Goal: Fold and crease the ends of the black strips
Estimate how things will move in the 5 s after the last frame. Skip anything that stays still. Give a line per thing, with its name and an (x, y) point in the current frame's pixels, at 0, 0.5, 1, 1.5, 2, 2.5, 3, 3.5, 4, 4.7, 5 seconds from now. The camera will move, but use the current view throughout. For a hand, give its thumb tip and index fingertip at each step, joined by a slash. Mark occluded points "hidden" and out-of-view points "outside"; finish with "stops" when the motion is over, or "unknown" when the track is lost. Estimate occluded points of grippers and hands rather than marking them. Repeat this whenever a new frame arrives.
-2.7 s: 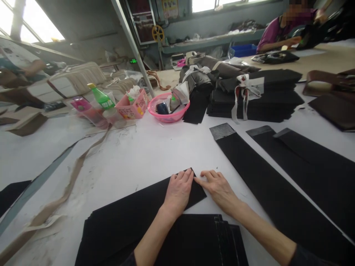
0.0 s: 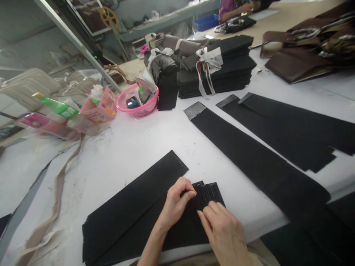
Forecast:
stack of black strips: (155, 228) (161, 230) (165, 223) (167, 220) (174, 221) (174, 219) (173, 219) (170, 215) (169, 214) (171, 219) (169, 219)
left hand: (195, 191)/(194, 196) (197, 190)/(198, 194) (200, 193)/(203, 186) (218, 199)/(224, 197) (223, 205)/(219, 206) (218, 198)/(216, 201) (219, 204)/(223, 189) (218, 203)/(223, 190) (217, 204)/(220, 190) (223, 206)/(222, 208) (215, 210)/(213, 216)
right hand: (202, 210)/(205, 223) (212, 234)/(217, 247) (227, 214)/(230, 218) (227, 214)/(229, 223) (223, 213)/(222, 226) (229, 230)/(229, 238) (229, 207)/(220, 192) (232, 215)/(222, 199) (234, 223)/(220, 206) (228, 220)/(231, 233) (226, 232)/(224, 244)

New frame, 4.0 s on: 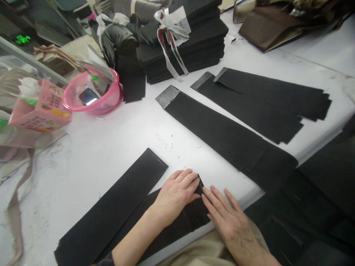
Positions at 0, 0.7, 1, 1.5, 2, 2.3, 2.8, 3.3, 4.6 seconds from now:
stack of black strips: (141, 228) (140, 236) (140, 235) (140, 233) (140, 233) (141, 230) (140, 230) (140, 230) (128, 236)
left hand: (199, 196)/(201, 181) (202, 201)/(202, 201) (195, 207)/(194, 213) (196, 205)/(194, 204) (199, 197)/(197, 197) (201, 187)/(202, 184) (190, 199)/(199, 190) (184, 198)/(189, 196) (184, 198)/(190, 190)
right hand: (215, 211)/(202, 198) (208, 212)/(212, 224) (208, 225)/(206, 236) (208, 204)/(198, 190) (210, 201)/(201, 186) (210, 203)/(201, 198) (209, 202)/(200, 198) (210, 202)/(201, 196) (198, 208)/(191, 199)

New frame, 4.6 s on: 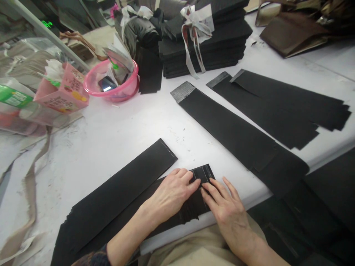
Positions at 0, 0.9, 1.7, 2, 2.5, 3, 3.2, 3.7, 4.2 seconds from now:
stack of black strips: (141, 214) (141, 215) (136, 217) (136, 214) (138, 215) (135, 219) (134, 222) (133, 221) (135, 225)
left hand: (195, 188)/(200, 181) (195, 193)/(201, 183) (194, 193)/(200, 182) (190, 188)/(197, 177) (190, 188)/(197, 176) (191, 188)/(198, 179) (190, 186)/(198, 178) (189, 181)/(196, 172) (198, 193)/(193, 189)
right hand: (209, 198)/(201, 190) (214, 221)/(204, 205) (210, 208)/(198, 194) (210, 212)/(198, 197) (216, 226)/(202, 209) (221, 223)/(210, 216) (207, 200)/(208, 197) (203, 196)/(206, 204) (201, 203)/(206, 214)

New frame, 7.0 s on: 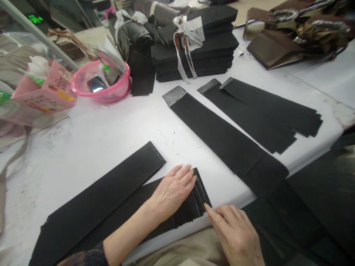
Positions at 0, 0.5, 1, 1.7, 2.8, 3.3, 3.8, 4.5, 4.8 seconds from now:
stack of black strips: (126, 221) (125, 222) (120, 226) (120, 226) (119, 228) (121, 227) (122, 226) (120, 229) (118, 227)
left hand: (191, 186)/(197, 178) (190, 184)/(195, 177) (175, 171)/(186, 169) (177, 191)/(184, 182) (169, 188)/(178, 181) (173, 194)/(179, 187) (172, 192)/(179, 186) stops
right hand: (215, 216)/(205, 205) (210, 199)/(197, 188) (213, 216)/(207, 211) (191, 203)/(184, 197) (192, 214)/(184, 208) (185, 198)/(178, 190) (190, 215)/(181, 204) (195, 230)/(185, 221) (187, 205)/(178, 196)

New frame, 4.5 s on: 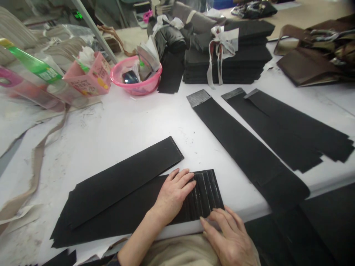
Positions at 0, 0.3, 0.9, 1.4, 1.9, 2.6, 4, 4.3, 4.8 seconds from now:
stack of black strips: (141, 208) (139, 207) (139, 203) (140, 204) (140, 204) (150, 199) (151, 203) (152, 199) (153, 196)
left hand: (186, 185)/(196, 183) (189, 185)/(195, 184) (187, 185)/(194, 184) (188, 185)/(193, 185) (191, 190)/(198, 185) (195, 191)/(201, 181) (202, 192)/(207, 180) (200, 184)/(205, 175) (205, 193)/(211, 183)
right hand: (211, 226)/(201, 216) (203, 201)/(195, 191) (203, 192)/(195, 182) (198, 175)/(192, 167) (206, 198)/(199, 191) (212, 202)/(203, 195) (220, 210)/(211, 201) (217, 207)/(210, 198) (216, 201)/(210, 189)

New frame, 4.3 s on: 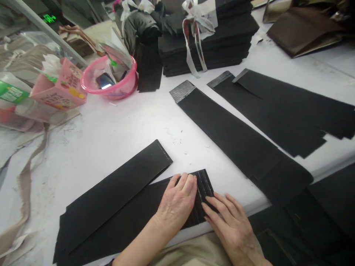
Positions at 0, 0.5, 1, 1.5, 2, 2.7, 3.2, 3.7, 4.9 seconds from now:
stack of black strips: (136, 217) (138, 213) (137, 214) (136, 220) (133, 222) (130, 222) (128, 219) (130, 221) (120, 225)
left hand: (191, 189)/(196, 177) (196, 198)/(202, 186) (193, 190)/(197, 178) (191, 189)/(197, 179) (176, 202)/(188, 198) (184, 216)/(191, 213) (185, 217)/(192, 213) (188, 221)/(192, 219) (179, 230)/(187, 211)
right hand: (210, 214)/(203, 204) (209, 207)/(202, 194) (215, 217)/(203, 204) (224, 232)/(207, 218) (206, 226)/(196, 216) (199, 217)/(188, 202) (191, 199)/(183, 187) (188, 189)/(181, 178) (184, 190)/(174, 178)

